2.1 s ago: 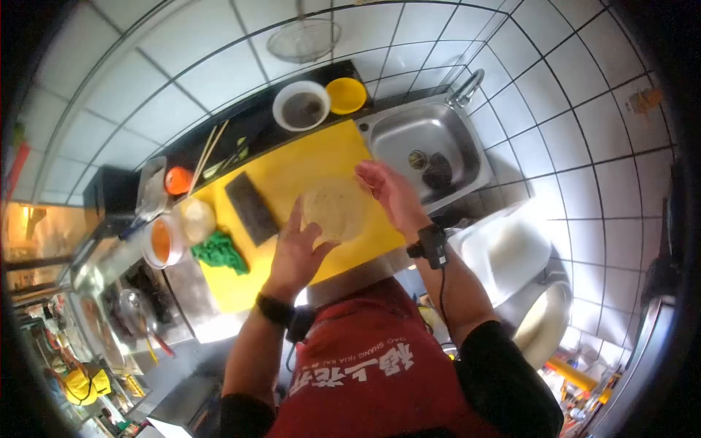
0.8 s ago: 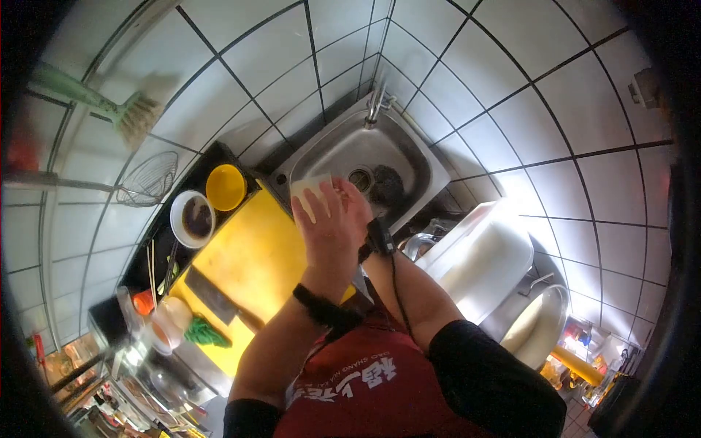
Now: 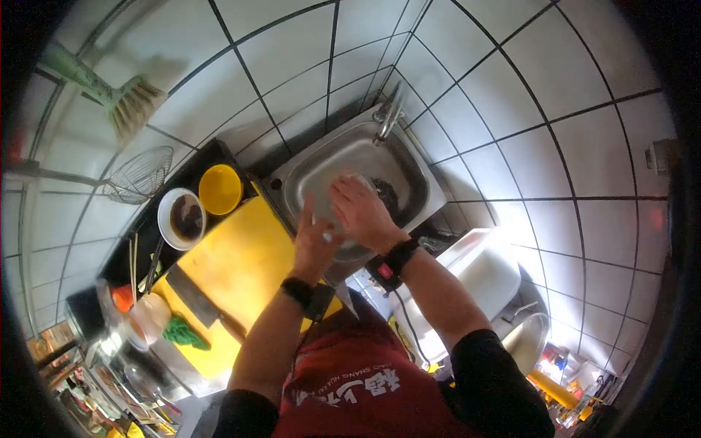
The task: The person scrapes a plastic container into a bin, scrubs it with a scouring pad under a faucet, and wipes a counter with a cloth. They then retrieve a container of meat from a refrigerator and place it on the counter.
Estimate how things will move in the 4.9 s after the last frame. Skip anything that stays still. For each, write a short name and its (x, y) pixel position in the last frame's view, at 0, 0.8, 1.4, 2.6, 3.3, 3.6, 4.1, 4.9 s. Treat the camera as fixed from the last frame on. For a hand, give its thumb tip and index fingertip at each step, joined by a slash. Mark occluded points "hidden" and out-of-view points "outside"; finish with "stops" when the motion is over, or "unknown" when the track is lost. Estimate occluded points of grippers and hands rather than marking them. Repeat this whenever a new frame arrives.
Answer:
clear plastic tub of pale shredded food: (337, 215) (342, 191) (348, 174) (347, 189) (369, 157) (362, 166) (304, 236) (176, 385)
left hand: (339, 235)/(331, 228) (351, 217)/(345, 200) (353, 202)/(342, 192) (348, 215)/(337, 212) (368, 198)/(354, 192) (360, 203)/(346, 198) (307, 273)/(292, 265) (196, 391)/(191, 394)
right hand: (340, 201)/(336, 184) (347, 207)/(338, 184) (401, 142)/(404, 114) (391, 153)/(389, 129) (387, 141)/(382, 132) (405, 129)/(402, 117) (399, 146)/(393, 131) (256, 352)/(249, 334)

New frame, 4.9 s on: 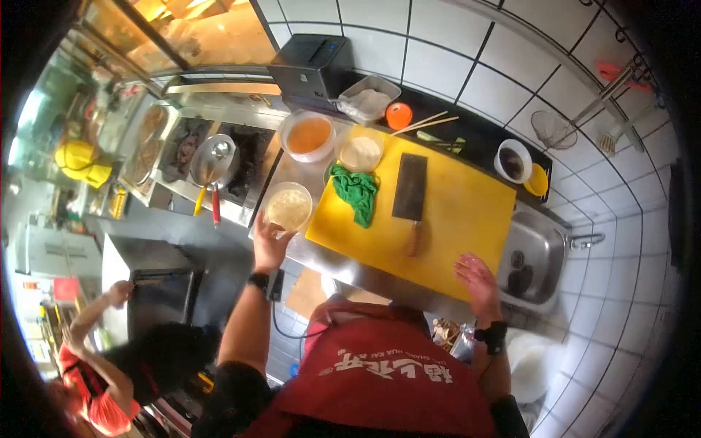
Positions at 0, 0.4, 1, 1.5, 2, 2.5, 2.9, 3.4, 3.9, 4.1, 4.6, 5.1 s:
clear plastic tub of pale shredded food: (288, 207) (288, 180) stops
dark cleaver with wooden handle: (411, 191) (411, 191) (412, 191) (413, 243) (408, 264) (406, 262) (408, 273) (409, 260) (414, 259) (415, 258) (467, 274) (517, 315)
green cloth: (356, 192) (356, 192) (356, 192) (356, 192) (347, 207) (371, 235) (412, 237) (288, 234) (298, 219) (289, 247) (294, 226) (394, 282)
left hand: (294, 233)/(284, 229) (287, 206)/(281, 197) (234, 264)/(233, 255) (334, 228)/(328, 197) (340, 234)/(340, 222) (369, 249)/(374, 232) (394, 268)/(396, 263) (279, 239)/(283, 228) (297, 237)/(306, 222) (287, 263)/(294, 252) (284, 247)/(287, 240) (405, 304)/(407, 300)
right hand: (474, 269)/(469, 254) (404, 299)/(409, 286) (408, 237)/(425, 233) (416, 293)/(424, 288) (417, 305)/(412, 307) (414, 303)/(412, 306) (412, 302)/(412, 306) (419, 302)/(417, 306) (425, 300)/(424, 306) (426, 300)/(423, 305) (464, 321)/(458, 326) (490, 361)/(483, 359)

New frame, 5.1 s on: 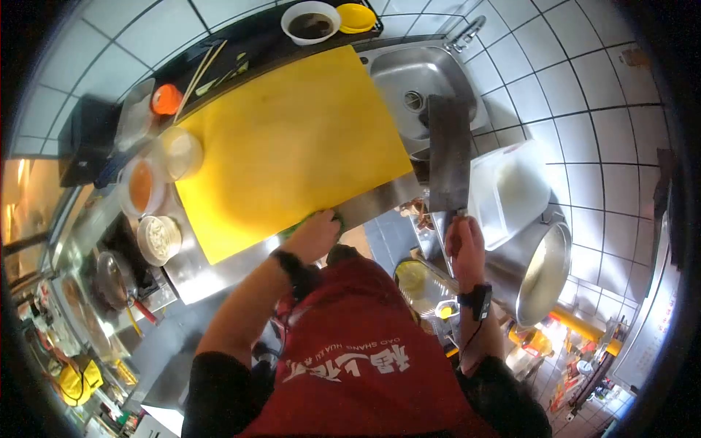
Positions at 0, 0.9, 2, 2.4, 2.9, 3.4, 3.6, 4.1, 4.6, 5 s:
dark cleaver with wooden handle: (449, 157) (297, 163) (250, 147) stops
green cloth: (312, 224) (198, 282) (191, 263) stops
left hand: (334, 238)/(333, 232) (192, 296)/(183, 291) (204, 372)/(201, 368) (195, 380)/(193, 376) (195, 390)/(195, 387) (176, 379)/(175, 376) (169, 376)/(169, 373) (163, 388)/(157, 388) (179, 404)/(174, 409) (174, 405)/(177, 407)
right hand: (464, 220)/(456, 224) (351, 206)/(351, 198) (211, 276)/(202, 252) (171, 329)/(172, 309) (145, 306)/(151, 305) (146, 286)/(150, 276) (160, 259)/(162, 251) (127, 321)/(126, 318) (159, 357)/(161, 349) (158, 357)/(161, 346)

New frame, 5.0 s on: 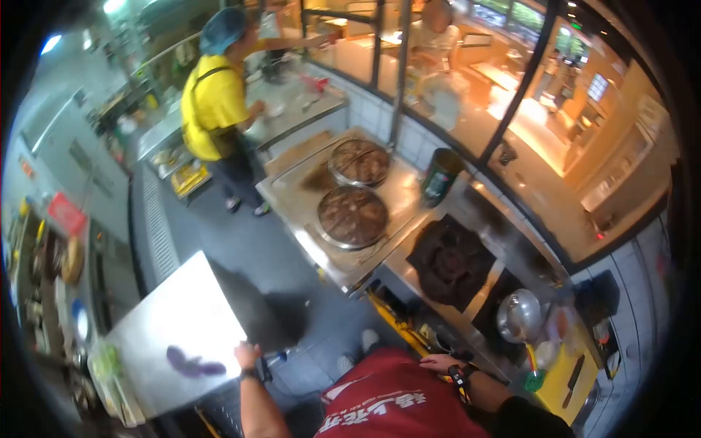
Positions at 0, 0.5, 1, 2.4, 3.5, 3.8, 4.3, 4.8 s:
left hand: (258, 346)/(246, 343) (283, 284)/(273, 285) (284, 244)/(273, 244) (209, 270)/(197, 272) (188, 291)/(176, 301) (186, 279)/(169, 296) (178, 268)/(170, 284) (172, 275)/(177, 283)
right hand: (420, 366)/(421, 361) (395, 319)/(395, 320) (392, 326)/(387, 326) (330, 270)/(331, 272) (279, 210)/(285, 214) (258, 187)/(262, 192) (234, 162)/(239, 167) (220, 169)/(223, 173)

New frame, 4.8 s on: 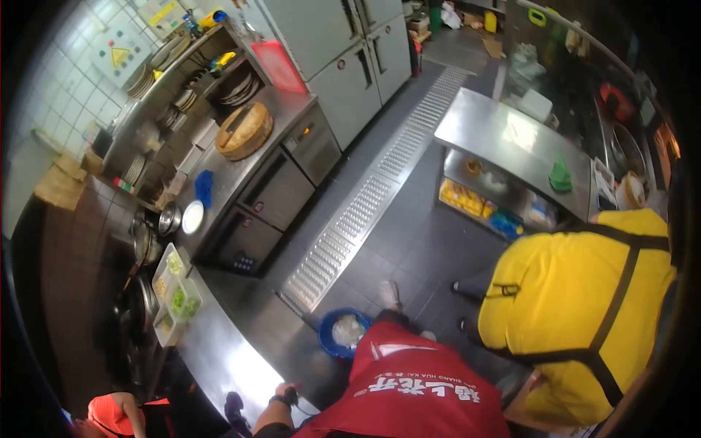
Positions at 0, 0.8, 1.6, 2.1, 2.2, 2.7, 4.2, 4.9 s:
white bowl with blue rim: (193, 217) (193, 217) (193, 217) (192, 215) (190, 215) (180, 235) (184, 194) (172, 117)
blue cloth: (204, 187) (204, 187) (204, 187) (204, 187) (204, 187) (204, 190) (213, 162) (216, 165)
left hand: (300, 384)/(297, 387) (261, 267)/(262, 274) (220, 233)/(221, 236) (194, 229)/(193, 229) (191, 229)/(190, 229) (179, 248)/(179, 252) (180, 204)/(180, 203) (162, 215)/(167, 218)
right hand: (468, 371)/(467, 366) (402, 207)/(407, 208) (297, 126)/(298, 125) (216, 174)/(216, 171) (210, 177)/(210, 172) (199, 195)/(195, 186) (202, 177)/(200, 173) (188, 105)/(188, 108)

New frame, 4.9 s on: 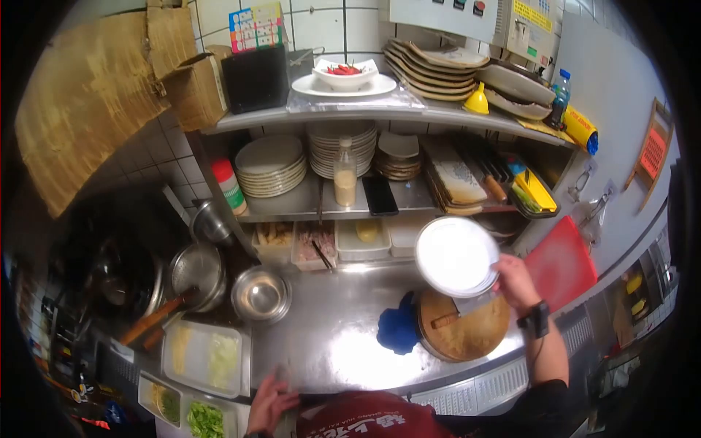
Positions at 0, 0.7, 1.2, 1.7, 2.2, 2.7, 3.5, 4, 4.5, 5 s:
white bowl with blue rim: (458, 256) (386, 127) (331, 133) hidden hidden hidden hidden hidden hidden hidden
blue cloth: (399, 326) (399, 326) (399, 326) (399, 326) (403, 323) (426, 360) (301, 338) (399, 288) (411, 367) (498, 351)
left hand: (279, 391)/(277, 374) (274, 435)/(271, 422) (262, 424)/(263, 412) (322, 360)/(320, 345) (405, 345)/(408, 321) (426, 376)/(431, 362) (309, 333)/(300, 334) (406, 308)/(407, 295) (415, 386)/(423, 372) (500, 367)/(503, 355)
right hand: (492, 265)/(486, 267) (413, 128)/(406, 128) (400, 189)/(403, 172) (452, 393)/(458, 380) outside outside/(500, 434) (513, 436)/(515, 432) outside (507, 436)/(509, 432) outside

